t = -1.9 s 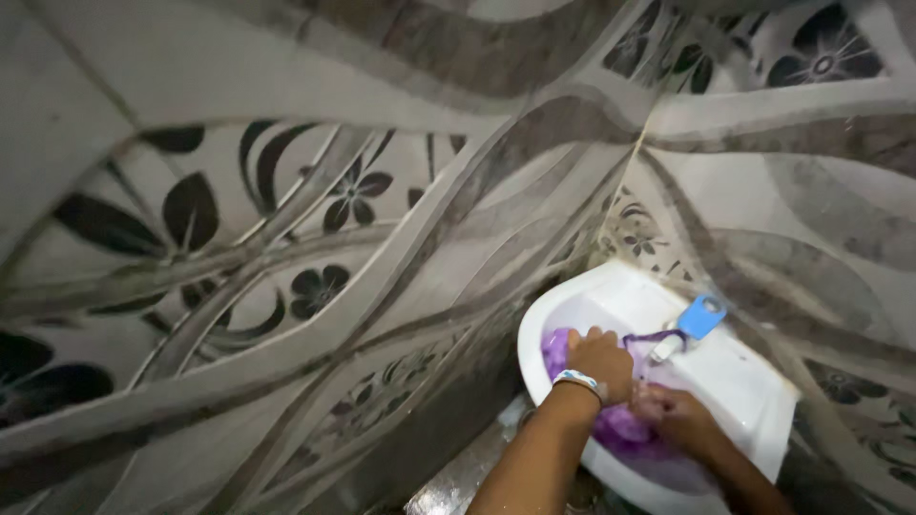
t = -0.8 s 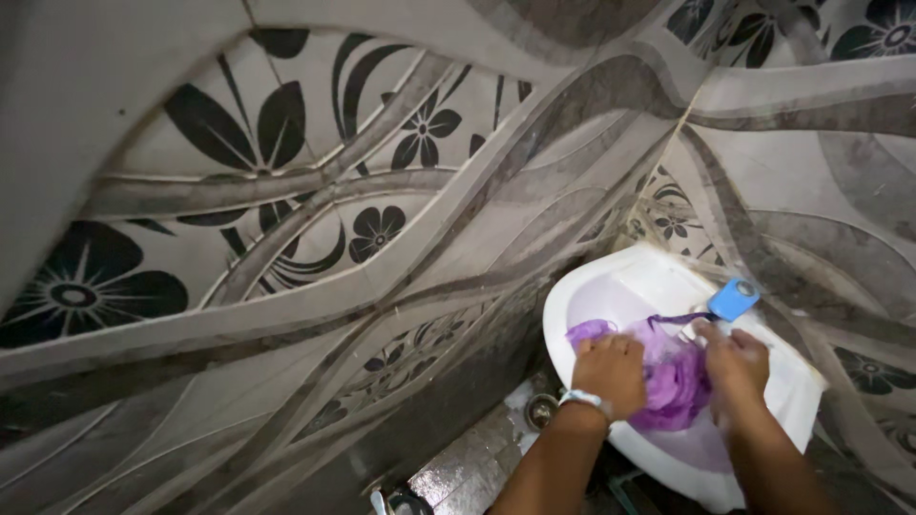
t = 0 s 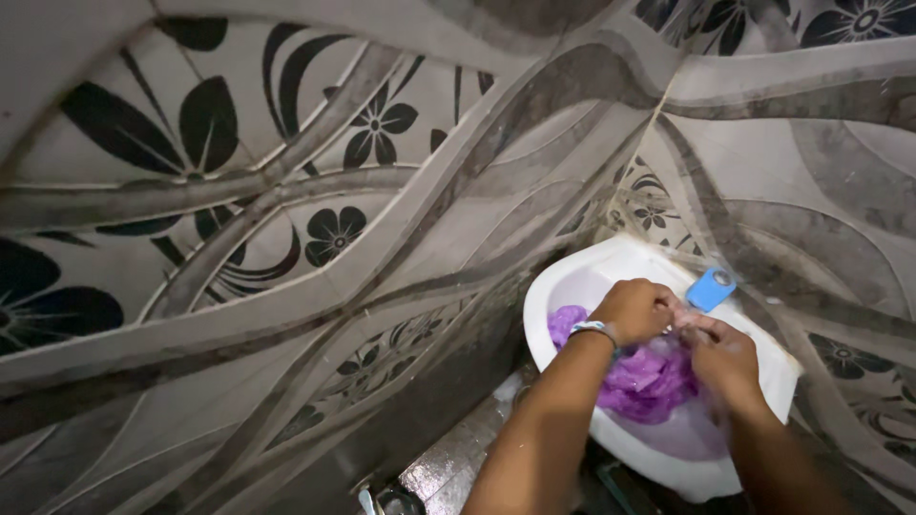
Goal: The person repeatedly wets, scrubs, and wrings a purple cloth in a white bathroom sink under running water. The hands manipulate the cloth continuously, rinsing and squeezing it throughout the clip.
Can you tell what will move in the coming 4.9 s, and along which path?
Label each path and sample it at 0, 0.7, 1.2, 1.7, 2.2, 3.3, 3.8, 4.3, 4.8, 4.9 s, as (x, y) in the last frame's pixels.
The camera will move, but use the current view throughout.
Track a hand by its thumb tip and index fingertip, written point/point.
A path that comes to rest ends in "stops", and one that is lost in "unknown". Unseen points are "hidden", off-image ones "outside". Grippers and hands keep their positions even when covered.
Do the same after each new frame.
purple cloth: (644, 378) (629, 360) (645, 334) (664, 386) (613, 352) (660, 397) (636, 353) (675, 393) (639, 373) (645, 389)
left hand: (670, 316)/(676, 312) (610, 365)/(623, 342) (611, 367)/(594, 313) (611, 348)/(594, 311) (621, 349)/(584, 301) (630, 356)/(598, 306) (632, 344)/(600, 311) (634, 341)/(602, 314) (613, 336)/(598, 311) (617, 337)/(603, 313)
right hand: (686, 325)/(677, 322) (655, 352)/(654, 347) (593, 372)/(580, 340) (694, 369)/(697, 367) (600, 317)/(593, 317) (660, 402)/(626, 371) (623, 381)/(629, 357) (642, 382)/(631, 370) (605, 341)/(617, 325) (609, 367)/(615, 336)

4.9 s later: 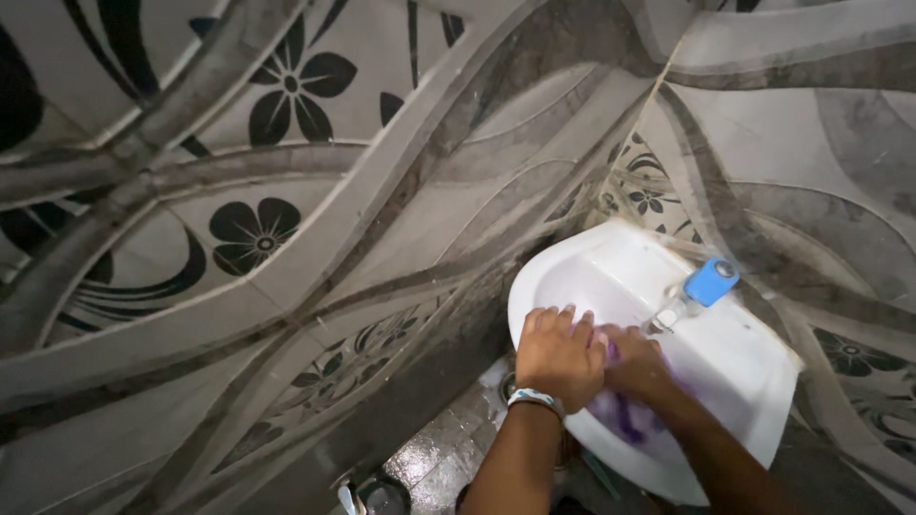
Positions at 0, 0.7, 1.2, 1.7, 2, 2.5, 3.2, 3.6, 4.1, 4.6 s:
purple cloth: (630, 389) (612, 380) (641, 395) (615, 353) (641, 406) (610, 349) (638, 403) (600, 321) (669, 409) (615, 331)
left hand: (602, 340)/(587, 313) (598, 334)/(581, 309) (598, 333)/(580, 310) (596, 331)/(582, 319) (596, 330)/(581, 312) (603, 331)/(596, 315) (605, 329)/(577, 344) (598, 322)/(585, 288) (601, 326)/(579, 288) (596, 329)/(583, 294)
right hand: (593, 366)/(599, 333) (591, 345)/(588, 326) (659, 449)/(613, 397) (565, 380)/(573, 319) (635, 423)/(588, 372) (583, 348)/(610, 318) (668, 453)/(637, 395) (556, 348)/(603, 277) (636, 443)/(619, 397) (604, 368)/(588, 324)

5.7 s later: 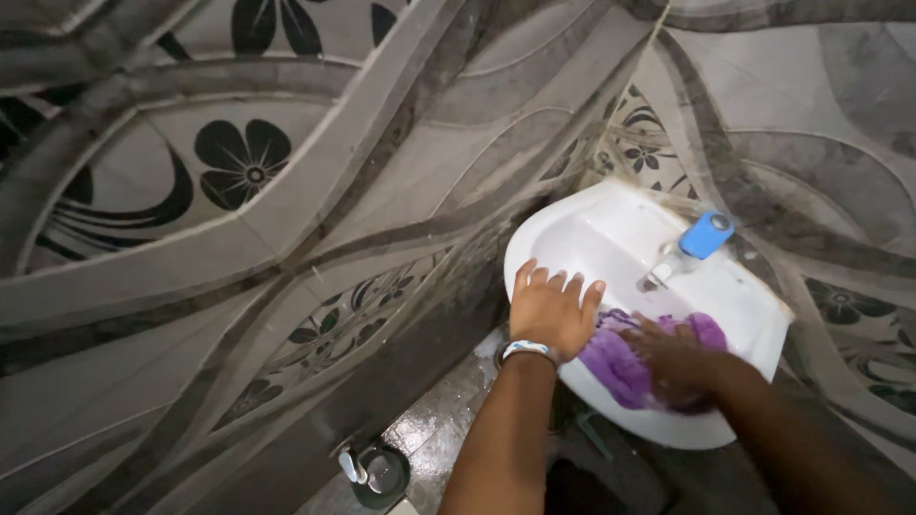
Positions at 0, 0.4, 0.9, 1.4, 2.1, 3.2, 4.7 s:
purple cloth: (644, 358) (640, 326) (659, 362) (631, 325) (603, 312) (600, 316) (586, 277)
left hand: (598, 287)/(578, 277) (597, 290)/(565, 255) (596, 289)/(566, 261) (593, 298)/(569, 269) (595, 289)/(570, 293) (592, 295)/(568, 300) (577, 292)/(563, 283)
right hand: (657, 393)/(624, 350) (564, 328)/(577, 289) (620, 375)/(627, 356) (561, 322)/(573, 294) (631, 299)/(617, 304) (584, 356)/(601, 274) (575, 329)/(577, 265)

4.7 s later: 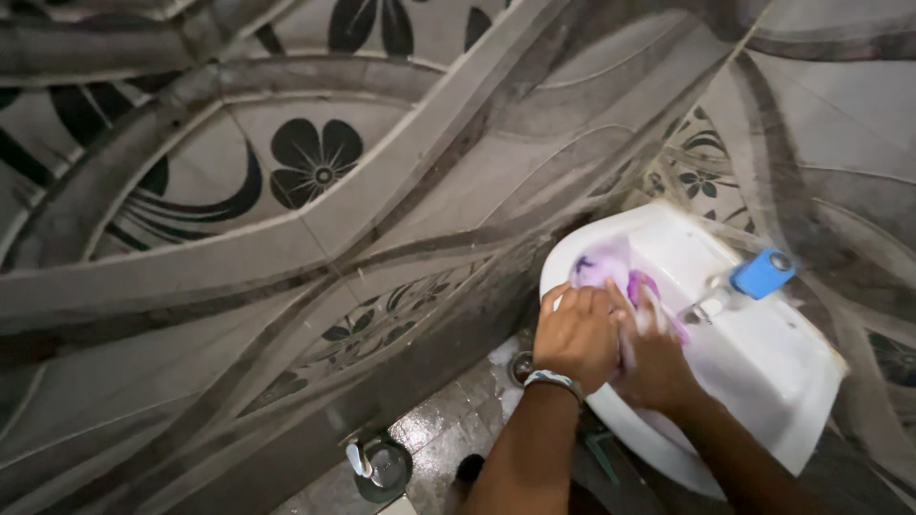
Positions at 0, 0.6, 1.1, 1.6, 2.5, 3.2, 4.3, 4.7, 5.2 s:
purple cloth: (627, 298) (673, 390) (630, 340) (664, 391) (697, 401) (666, 378) (736, 407) (644, 327) (636, 320)
left hand: (620, 312)/(605, 300) (618, 312)/(605, 295) (609, 333)/(599, 298) (610, 332)/(596, 336) (608, 335)/(601, 308) (604, 332)/(607, 295) (601, 340)/(602, 303) (601, 327)/(601, 273) (593, 330)/(592, 276)
right hand: (607, 348)/(619, 284) (690, 434)/(651, 367) (615, 351)/(621, 287) (649, 409)/(646, 372) (664, 414)/(643, 358) (669, 410)/(642, 359) (675, 426)/(657, 376) (600, 331)/(591, 292) (619, 327)/(627, 284)

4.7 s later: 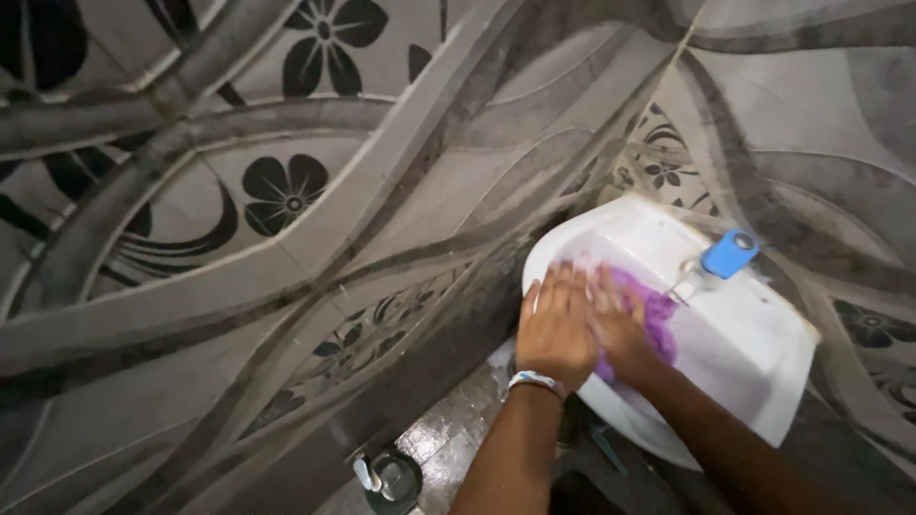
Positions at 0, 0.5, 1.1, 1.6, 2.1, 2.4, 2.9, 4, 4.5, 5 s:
purple cloth: (627, 318) (620, 311) (684, 368) (641, 342) (689, 383) (644, 343) (671, 365) (647, 356) (632, 342) (614, 336)
left hand: (582, 322)/(577, 271) (577, 326)/(570, 274) (586, 328)/(569, 281) (583, 331)/(570, 290) (568, 328)/(566, 292) (575, 324)/(571, 290) (574, 324)/(574, 294) (584, 322)/(572, 305) (577, 320)/(564, 307) (574, 305)/(564, 298)
right hand: (587, 326)/(573, 289) (605, 319)/(607, 277) (640, 376)/(622, 342) (596, 310)/(590, 268) (690, 381)/(716, 356) (605, 356)/(619, 321) (654, 386)/(614, 344) (618, 359)/(628, 327) (637, 397)/(639, 326) (603, 356)/(604, 300)

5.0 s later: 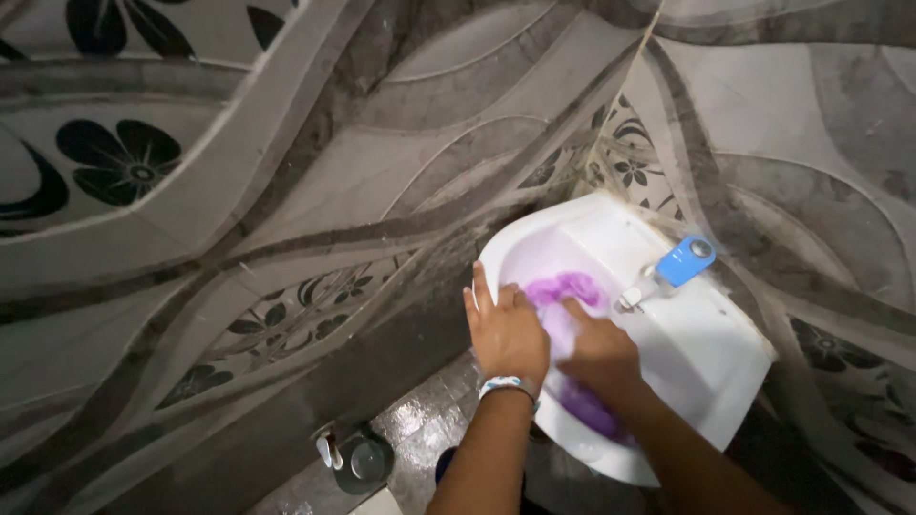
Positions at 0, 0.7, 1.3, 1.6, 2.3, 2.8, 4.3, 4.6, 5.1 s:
purple cloth: (572, 340) (590, 344) (589, 370) (592, 365) (611, 392) (577, 326) (575, 339) (560, 303) (596, 372)
left hand: (527, 306)/(520, 298) (528, 319)/(524, 306) (529, 321)/(531, 310) (527, 319)/(527, 315) (537, 313)/(525, 303) (531, 315)/(527, 297) (531, 325)/(522, 300) (527, 328)/(506, 265) (526, 317)/(517, 273)
right hand: (560, 360)/(566, 303) (608, 407)/(590, 345) (581, 373)/(571, 320) (569, 385)/(572, 318) (618, 423)/(591, 360) (551, 367)/(561, 307) (576, 373)/(554, 304) (531, 324)/(551, 255) (598, 414)/(582, 359)

